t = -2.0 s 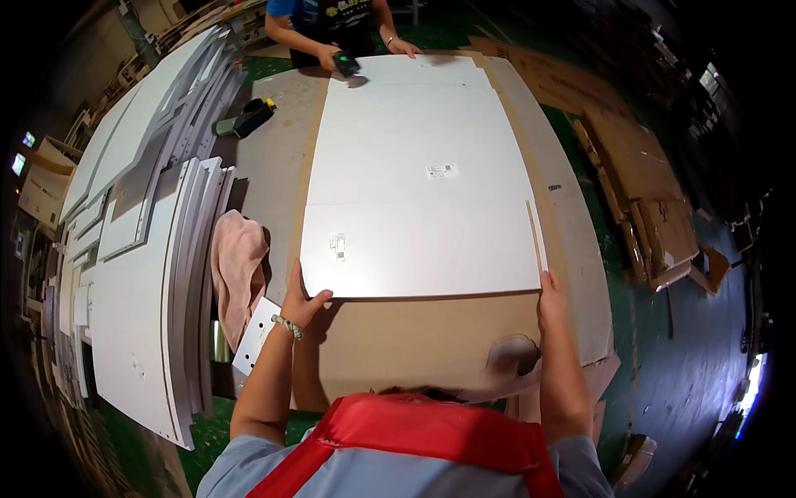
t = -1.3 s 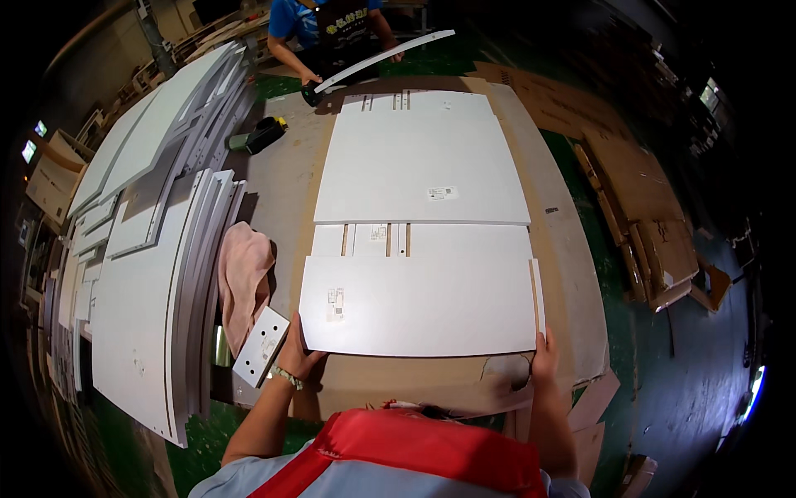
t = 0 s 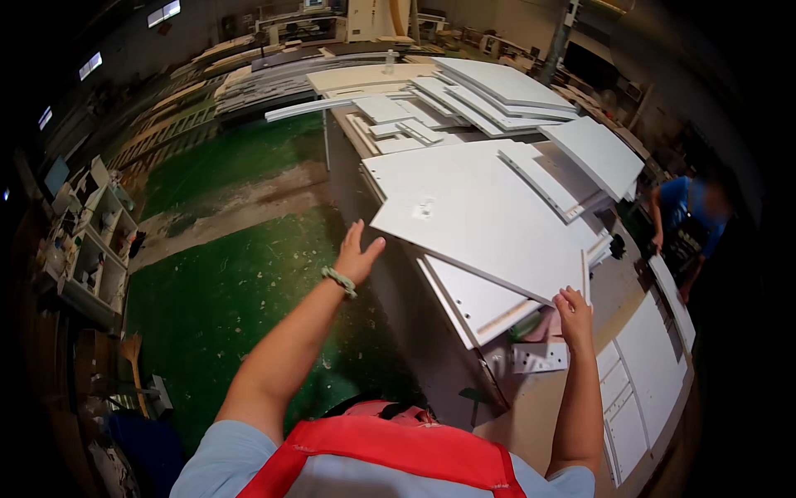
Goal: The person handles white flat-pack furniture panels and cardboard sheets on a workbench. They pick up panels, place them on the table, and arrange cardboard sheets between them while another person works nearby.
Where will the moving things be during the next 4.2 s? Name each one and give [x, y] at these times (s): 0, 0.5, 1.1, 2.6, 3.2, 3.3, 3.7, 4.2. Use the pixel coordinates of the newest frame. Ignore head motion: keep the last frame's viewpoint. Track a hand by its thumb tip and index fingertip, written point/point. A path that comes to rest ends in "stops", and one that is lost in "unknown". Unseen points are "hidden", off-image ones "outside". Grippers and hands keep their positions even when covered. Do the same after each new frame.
medium white panel with edge groove: [485, 237] [461, 204] stops
small squarish white panel: [381, 110] [381, 110] [381, 110] [377, 113] [363, 100] [359, 100] stops
small white grooved board with holes: [419, 129] [419, 129] [419, 129] [419, 129] [401, 137] [402, 137] [406, 142] [412, 133]
left hand: [377, 243]/[357, 225] [329, 217]/[326, 214] [364, 141]/[358, 147] [360, 107]/[362, 112] [346, 99]/[343, 101] [344, 99]/[343, 102] [337, 105]/[342, 109] [340, 110]/[346, 113]
right hand: [562, 298]/[566, 292] [525, 243]/[530, 254] [488, 202]/[497, 216] [400, 146]/[411, 147] [391, 150]/[417, 152] [389, 151]/[416, 153] [391, 153]/[414, 165] [408, 134]/[424, 137]

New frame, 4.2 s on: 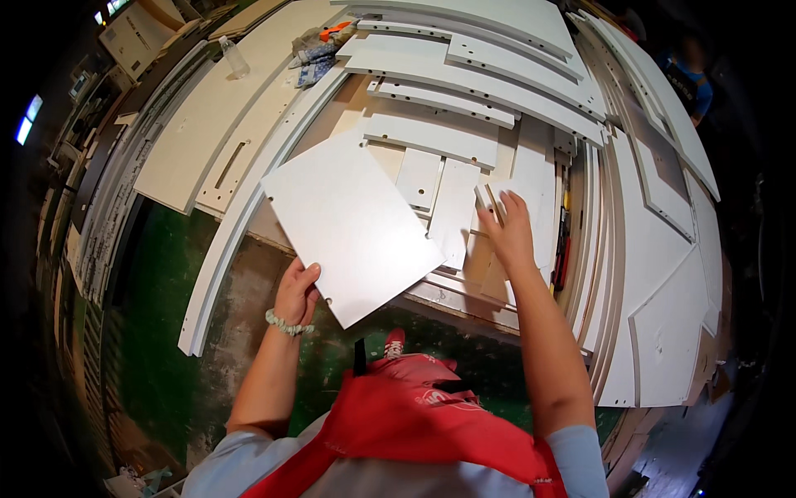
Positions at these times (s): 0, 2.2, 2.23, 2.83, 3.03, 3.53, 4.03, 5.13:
small squarish white panel: [351, 228] [736, 345] [737, 354] [724, 336] [715, 326] [717, 312] [682, 298] [697, 292]
small white grooved board with holes: [490, 205] [592, 479] [600, 477] [674, 447] [691, 425] [714, 354] [710, 312] [714, 325]
left hand: [315, 266]/[321, 251] [742, 363]/[742, 344] [744, 364]/[743, 347] [717, 344]/[720, 341] [708, 328]/[712, 326] [718, 321]/[720, 316] [693, 341]/[687, 332] [661, 340]/[668, 319]
right hand: [487, 211]/[506, 196] [574, 492]/[584, 475] [581, 489]/[589, 474] [660, 458]/[660, 452] [679, 437]/[679, 431] [704, 370]/[713, 356] [706, 323]/[709, 312] [710, 331]/[708, 328]

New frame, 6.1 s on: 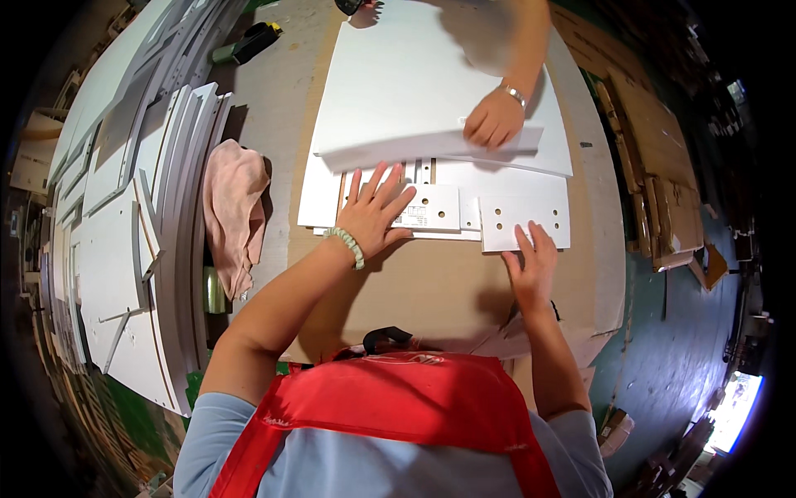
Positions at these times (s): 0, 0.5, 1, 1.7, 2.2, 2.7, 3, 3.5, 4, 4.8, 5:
small white grooved board with holes: [524, 224] [514, 219] [515, 200] [508, 192] stops
small narrow white board with holes: [408, 208] [395, 216] [400, 184] [387, 181] stops
left hand: [409, 233]/[413, 188] [382, 236]/[392, 201] [373, 210]/[382, 187] [305, 214]/[282, 196] [330, 200]/[313, 178] [324, 197]/[306, 173] [320, 161]/[314, 141] [325, 165]/[320, 146] [330, 162]/[321, 148] [326, 170]/[322, 158] [288, 191]/[283, 177]
right hand: [510, 254]/[521, 230] [499, 248]/[504, 223] [532, 228]/[545, 208] [536, 262]/[558, 245] [557, 229]/[571, 219] [556, 229]/[569, 216] [570, 217]/[571, 209] [566, 185]/[572, 170] [565, 171]/[573, 162] [570, 181]/[573, 176] [549, 206]/[565, 191]

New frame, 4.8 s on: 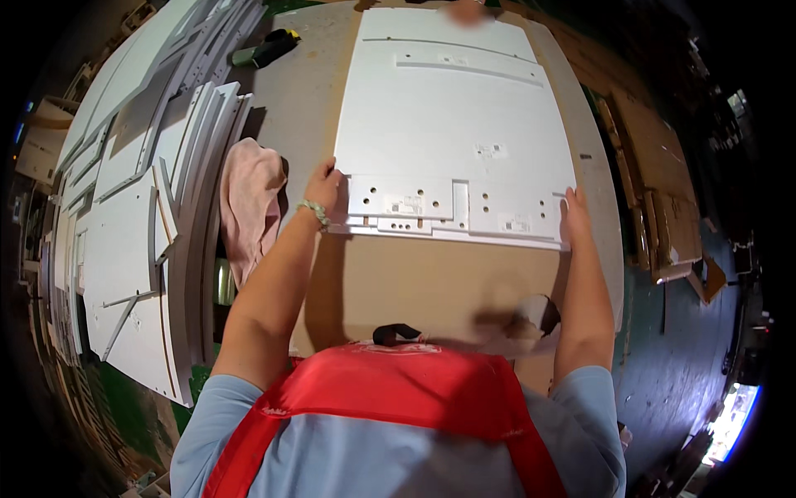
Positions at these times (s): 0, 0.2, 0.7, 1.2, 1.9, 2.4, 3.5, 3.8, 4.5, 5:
large long white panel with drilled holes: hidden hidden [91, 155] [91, 155] [91, 155] [91, 155] [91, 155] [91, 155] [91, 157] [110, 145]
left hand: [341, 173]/[337, 162] [305, 189]/[300, 176] [281, 370]/[274, 356] [174, 429]/[182, 431] [110, 380]/[108, 374] [87, 332]/[87, 327] [91, 293]/[94, 283] [81, 247]/[82, 236] [80, 174]/[83, 176] [81, 168]/[86, 173]
right hand: [570, 191]/[573, 187] [550, 213]/[565, 199] [343, 354]/[334, 346] [149, 298]/[142, 279] [145, 257]/[145, 226] [134, 277]/[140, 256] [117, 310]/[110, 288] [118, 306]/[111, 284] [95, 184]/[104, 177] [129, 115]/[143, 119]

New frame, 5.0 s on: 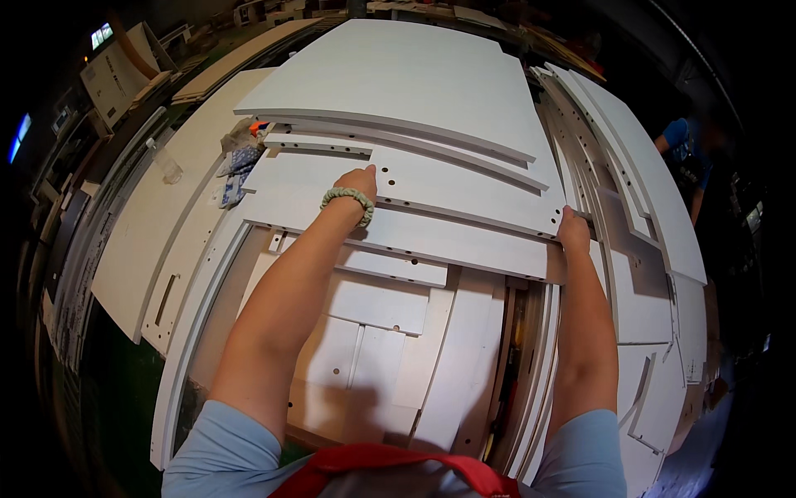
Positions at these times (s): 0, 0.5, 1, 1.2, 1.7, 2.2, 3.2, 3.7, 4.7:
large long white panel with drilled holes: [470, 193] [457, 212] [447, 224] [450, 231] [474, 244] [436, 265] [422, 451] outside outside
left hand: [372, 171]/[360, 185] [348, 184]/[337, 204] [389, 182]/[380, 136] [448, 190]/[451, 136] [450, 190]/[455, 142] [347, 207]/[318, 194] [249, 429]/[250, 415] outside/[257, 494] unknown
right hand: [567, 204]/[566, 221] [563, 234]/[559, 251] [553, 246]/[553, 263] [556, 243]/[554, 265] [557, 259]/[553, 280] [540, 332]/[529, 346] outside outside outside

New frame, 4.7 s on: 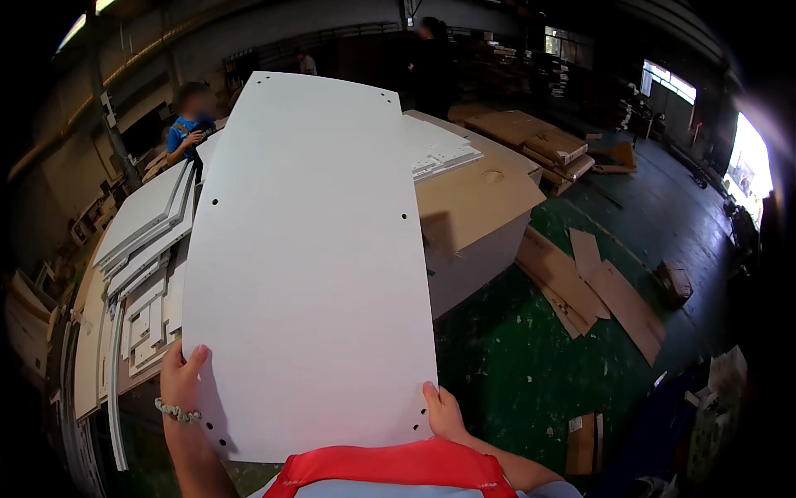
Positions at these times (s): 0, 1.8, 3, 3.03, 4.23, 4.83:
large long white panel with drilled holes: [311, 255] [443, 121] [422, 145] [422, 143] [427, 161] [423, 170]
left hand: [203, 347]/[202, 345] [459, 187]/[444, 169] [418, 191]/[419, 175] [419, 191]/[419, 175] [425, 198]/[420, 213] [430, 218]/[425, 235]
right hand: [428, 385]/[420, 392] [491, 127]/[490, 128] [494, 166]/[493, 168] [493, 165]/[493, 167] [493, 163]/[489, 169] [488, 173]/[480, 183]

